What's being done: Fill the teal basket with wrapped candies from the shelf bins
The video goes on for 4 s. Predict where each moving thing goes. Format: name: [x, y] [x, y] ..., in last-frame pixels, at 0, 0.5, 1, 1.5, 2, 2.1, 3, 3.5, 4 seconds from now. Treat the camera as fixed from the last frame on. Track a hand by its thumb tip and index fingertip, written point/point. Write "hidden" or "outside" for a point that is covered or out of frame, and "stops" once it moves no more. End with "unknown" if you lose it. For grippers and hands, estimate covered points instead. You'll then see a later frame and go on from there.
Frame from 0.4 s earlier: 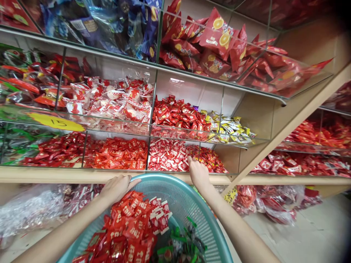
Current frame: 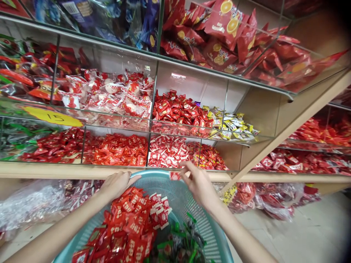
small red-and-white candy: [175, 176] [165, 192] hidden hidden hidden hidden hidden hidden hidden
small red-and-white candy: hidden hidden hidden [181, 163] [157, 183] [156, 190] hidden hidden hidden
right hand: [183, 172]/[178, 165] [167, 190]/[166, 189] [182, 159]/[182, 157] [185, 161]/[186, 156] [159, 189]/[160, 181] [158, 194]/[158, 183] [174, 153]/[171, 147] [174, 151]/[170, 148] [175, 147]/[175, 146]

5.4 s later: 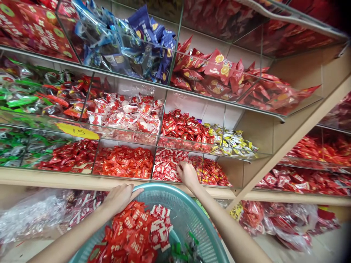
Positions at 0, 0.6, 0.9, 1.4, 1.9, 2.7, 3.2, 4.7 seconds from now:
orange-red wrapped candy: hidden hidden hidden [180, 170] [136, 183] hidden hidden hidden
right hand: [179, 167]/[177, 170] [175, 168]/[173, 165] [173, 167]/[174, 166] [177, 171]/[177, 168] [139, 187]/[137, 182] [169, 163]/[174, 164] [172, 166]/[176, 163] [167, 169]/[168, 167]

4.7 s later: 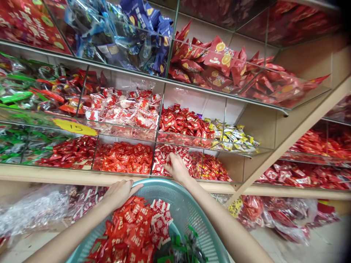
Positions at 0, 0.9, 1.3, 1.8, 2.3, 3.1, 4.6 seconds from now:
small red-and-white candy: [166, 164] [171, 177] [177, 223] [175, 230] stops
right hand: [166, 164]/[168, 163] [174, 178]/[180, 177] [183, 226]/[177, 222] [179, 201]/[174, 200] [159, 167]/[159, 163] [171, 189]/[172, 195] [159, 168]/[155, 162]

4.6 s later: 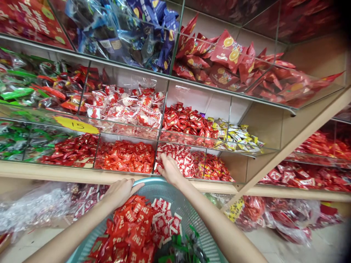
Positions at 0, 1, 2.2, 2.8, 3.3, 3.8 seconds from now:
small red-and-white candy: [160, 162] [173, 201] hidden hidden hidden hidden
right hand: [161, 167]/[157, 161] [177, 197]/[176, 195] [180, 165]/[174, 163] [175, 167]/[173, 161] [176, 170]/[175, 158] [171, 237]/[154, 217]

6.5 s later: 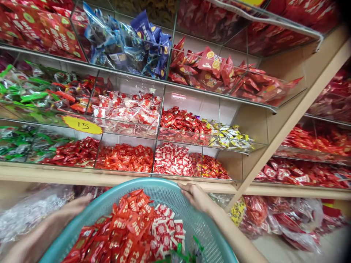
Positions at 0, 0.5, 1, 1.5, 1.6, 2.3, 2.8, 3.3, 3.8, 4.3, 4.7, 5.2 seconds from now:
teal plastic basket: [144, 237] [142, 238] [139, 242] [137, 239] [137, 239] [133, 247] [127, 251] [130, 244] [128, 249] [129, 251] [127, 256] outside
small red-and-white candy: hidden hidden hidden hidden hidden [152, 177] [160, 227] hidden hidden hidden hidden hidden
right hand: [182, 190]/[176, 186] [181, 190]/[175, 185] [181, 189]/[176, 184] [158, 175]/[158, 170] [159, 176]/[157, 170] [153, 179]/[149, 176] [163, 233]/[159, 231] [172, 164]/[173, 165] [170, 169]/[174, 172] [174, 170]/[174, 173] [175, 170]/[174, 171] [177, 169]/[175, 168]

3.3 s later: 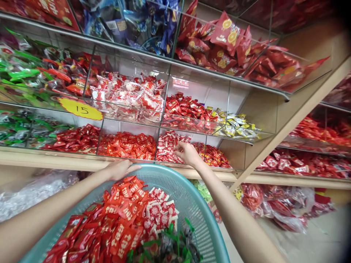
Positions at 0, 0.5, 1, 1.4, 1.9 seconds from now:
teal plastic basket: [134, 225] [133, 230] [134, 231] [132, 235] [134, 241]
right hand: [175, 153]/[175, 153] [172, 158]/[176, 160] [176, 158]/[176, 161] [177, 158]/[176, 160] [179, 158]/[177, 157]

